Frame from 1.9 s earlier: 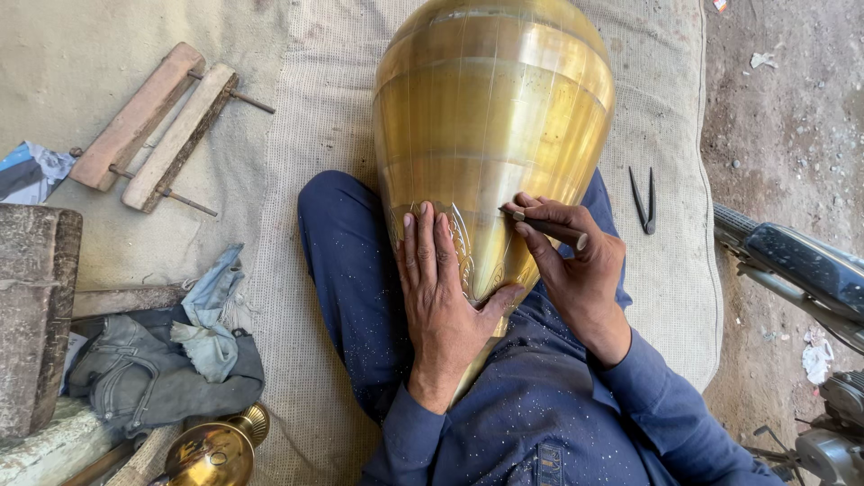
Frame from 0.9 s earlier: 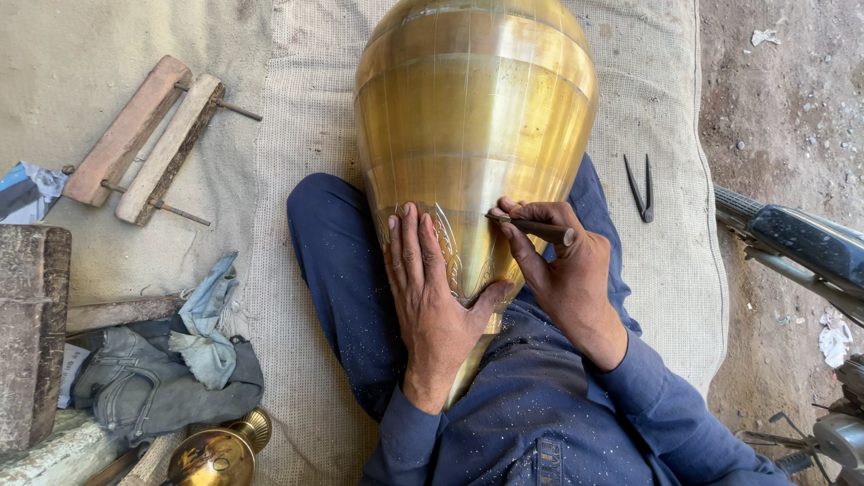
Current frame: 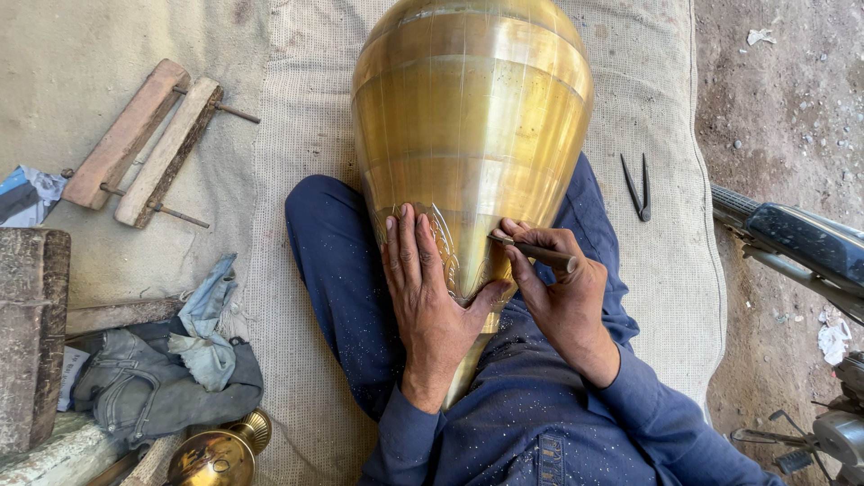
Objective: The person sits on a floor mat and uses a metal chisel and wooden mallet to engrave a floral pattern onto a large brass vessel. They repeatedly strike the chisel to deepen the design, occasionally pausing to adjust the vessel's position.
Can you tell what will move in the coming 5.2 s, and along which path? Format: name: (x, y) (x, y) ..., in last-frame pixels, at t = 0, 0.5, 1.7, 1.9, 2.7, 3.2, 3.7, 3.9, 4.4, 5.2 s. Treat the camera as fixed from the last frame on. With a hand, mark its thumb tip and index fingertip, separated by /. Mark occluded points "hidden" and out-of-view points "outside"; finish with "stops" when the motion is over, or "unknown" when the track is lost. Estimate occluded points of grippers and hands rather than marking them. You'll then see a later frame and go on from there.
large brass vessel: (470, 157) (468, 158) (460, 152) (459, 153) (459, 152) (460, 153) (460, 152) (464, 153) (500, 156) (536, 171)
metal chisel: (535, 251) (534, 268) (512, 242) (508, 241) (499, 252) (496, 260) (491, 264) (494, 265) (563, 271) (484, 194)
left hand: (510, 281)/(418, 215) (506, 282)/(417, 216) (498, 282)/(407, 215) (500, 282)/(406, 215) (502, 282)/(407, 217) (501, 281)/(407, 217) (496, 278)/(408, 216) (497, 281)/(410, 216) (514, 301)/(472, 260) (515, 206)/(481, 169)
right hand: (509, 249)/(518, 234) (509, 262)/(521, 251) (489, 223)/(497, 226) (485, 224)/(494, 228) (473, 244)/(484, 246) (466, 258)/(481, 258) (459, 269)/(482, 264) (463, 269)/(486, 261) (559, 275)/(561, 276) (659, 312)/(677, 315)

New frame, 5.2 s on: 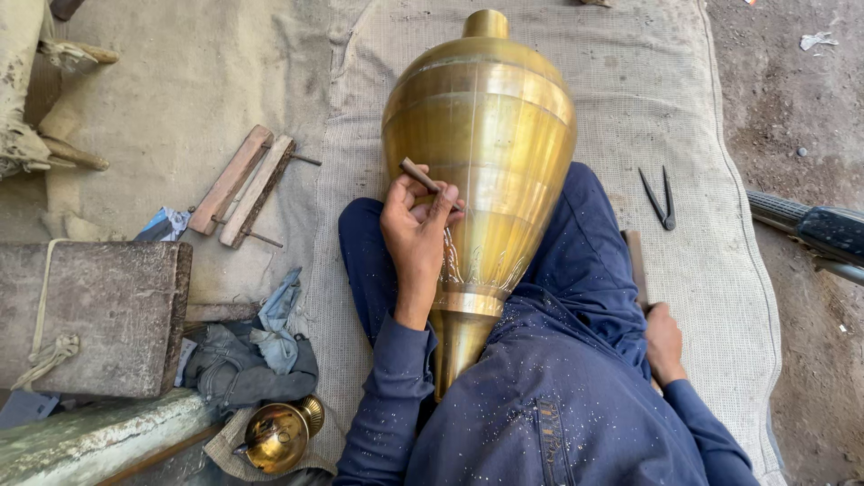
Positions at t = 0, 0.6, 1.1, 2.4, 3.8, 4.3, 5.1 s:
metal chisel: (432, 185) (440, 175) (450, 169) (457, 178) (465, 184) (471, 191) (473, 192)
wooden mallet stick: (641, 304) (615, 186) (563, 115) (609, 165) (581, 153) (629, 194) (608, 182)
left hand: (451, 190)/(431, 169) (456, 178)/(432, 148) (468, 176)/(445, 149) (475, 182)/(448, 149) (484, 196)/(461, 157) (486, 197)/(464, 160) (491, 205)/(471, 167)
right hand: (629, 291)/(650, 296) (611, 210)/(600, 146) (554, 142)/(514, 87) (553, 178)/(530, 118) (570, 194)/(550, 130) (584, 213)/(564, 146) (594, 221)/(579, 150)

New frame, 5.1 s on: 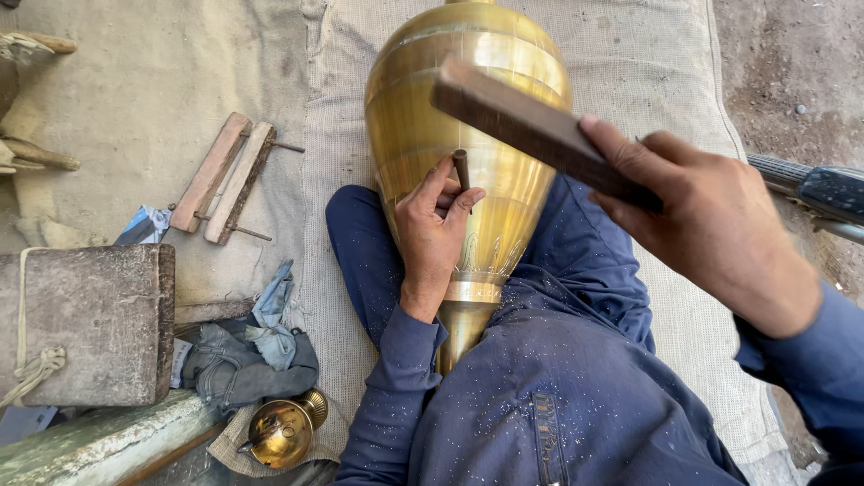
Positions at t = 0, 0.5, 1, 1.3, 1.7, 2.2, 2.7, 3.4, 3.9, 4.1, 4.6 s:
metal chisel: (464, 180) (468, 185) (469, 183) (471, 185) (475, 190) (482, 194) (486, 197) (472, 157) (474, 154) (474, 154) (469, 160)
wooden mallet stick: (614, 165) (644, 189) (643, 183) (628, 178) (636, 184) (647, 232) (629, 240) (584, 237) (610, 172) (615, 157) (599, 185)
left hand: (485, 192)/(461, 152) (485, 194)/(463, 153) (486, 197)/(466, 158) (488, 200)/(469, 161) (490, 204)/(474, 163) (496, 213)/(482, 167) (496, 215)/(488, 170) (481, 176)/(488, 125) (482, 177)/(488, 128) (481, 176)/(486, 127) (474, 181)/(479, 134)
right hand: (599, 208)/(581, 130) (608, 220)/(588, 145) (612, 219)/(599, 142) (611, 222)/(606, 142) (616, 235)/(620, 157) (614, 253)/(623, 170) (611, 274)/(621, 199) (571, 259)/(596, 196) (585, 213)/(613, 142) (582, 204)/(601, 135) (585, 217)/(594, 145)

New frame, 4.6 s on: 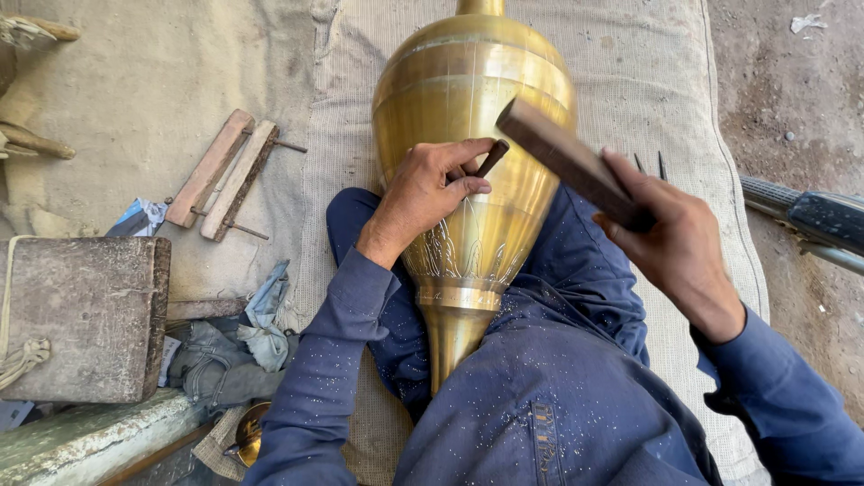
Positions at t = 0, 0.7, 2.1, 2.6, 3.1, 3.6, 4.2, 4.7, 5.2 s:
metal chisel: (485, 166) (477, 169) (466, 181) (462, 181) (457, 181) (452, 184) (449, 188) (446, 192) (444, 200)
wooden mallet stick: (610, 196) (613, 181) (610, 207) (602, 200) (593, 192) (589, 219) (582, 191) (581, 221) (593, 214)
left hand: (487, 187)/(496, 140) (483, 189)/(487, 142) (474, 201)/(475, 154) (471, 201)/(471, 156) (465, 203)/(464, 155) (462, 206)/(459, 161) (460, 208)/(455, 159) (459, 211)/(453, 166) (457, 216)/(448, 173)
right hand: (595, 227)/(608, 157) (590, 233)/(607, 155) (588, 236)/(599, 163) (582, 231)/(596, 155) (571, 242)/(578, 158) (561, 237)/(568, 156) (560, 242)/(563, 162) (550, 238)/(550, 160) (562, 243)/(551, 176)

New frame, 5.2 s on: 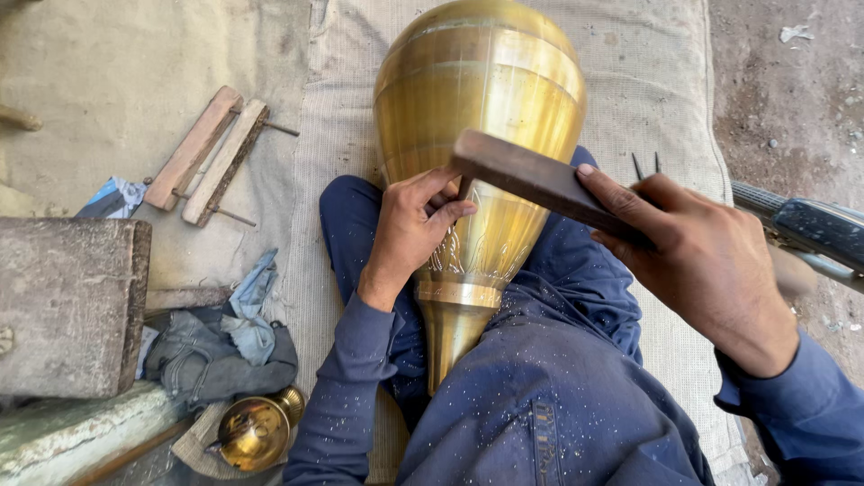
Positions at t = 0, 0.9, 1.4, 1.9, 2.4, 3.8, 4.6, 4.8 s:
metal chisel: (463, 192) (452, 167) (465, 158) (470, 158) (475, 162) (487, 176) stops
wooden mallet stick: (629, 213) (619, 172) (651, 124) (666, 125) (648, 138) (695, 172) (688, 190) (679, 189)
left hand: (477, 210)/(469, 164) (471, 171)/(447, 144) (485, 166)/(458, 130) (491, 169)/(464, 130) (497, 175)/(470, 135) (504, 189)/(482, 149) (507, 195)/(489, 151) (508, 197)/(491, 154)
right hand: (592, 243)/(586, 172) (600, 193)/(587, 120) (608, 149)/(578, 66) (608, 154)/(582, 76) (616, 167)/(595, 78) (642, 207)/(629, 128) (633, 210)/(630, 126) (641, 215)/(639, 130)

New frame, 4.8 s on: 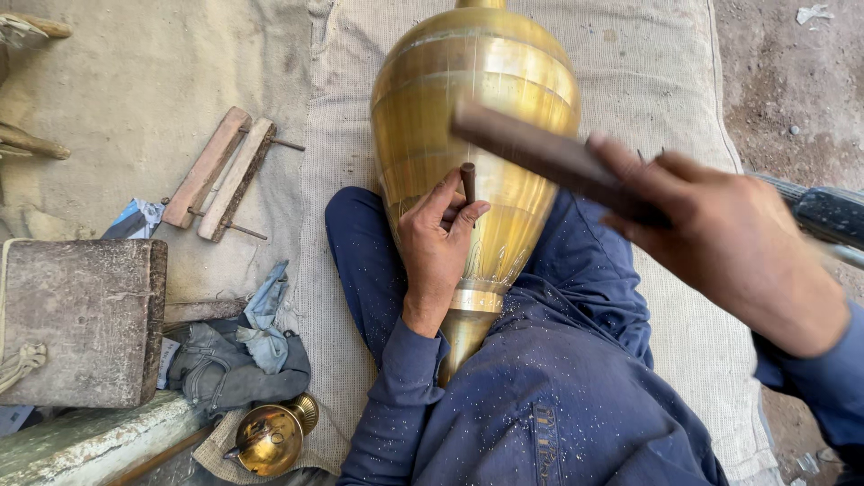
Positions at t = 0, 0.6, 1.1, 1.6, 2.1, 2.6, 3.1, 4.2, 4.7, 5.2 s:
metal chisel: (470, 192) (475, 197) (479, 204) (485, 211) (465, 168) (486, 171) (485, 169) (473, 178) (472, 182) (469, 185)
wooden mallet stick: (641, 196) (640, 220) (652, 240) (652, 242) (613, 265) (623, 217) (621, 204) (623, 191) (616, 197) (612, 203)
left hand: (488, 206)/(468, 166) (490, 211)/(474, 179) (494, 218)/(478, 177) (497, 226)/(488, 182) (481, 189)/(474, 145) (495, 194)/(504, 143) (490, 194)/(496, 144) (480, 201)/(484, 152) (478, 206)/(481, 154) (477, 210)/(477, 159)
right hand: (608, 222)/(598, 140) (607, 262)/(601, 181) (613, 252)/(612, 170) (614, 269)/(627, 197) (586, 278)/(610, 204) (600, 234)/(639, 159) (591, 229)/(611, 154) (591, 231)/(612, 151) (588, 224)/(610, 144) (590, 235)/(589, 166)

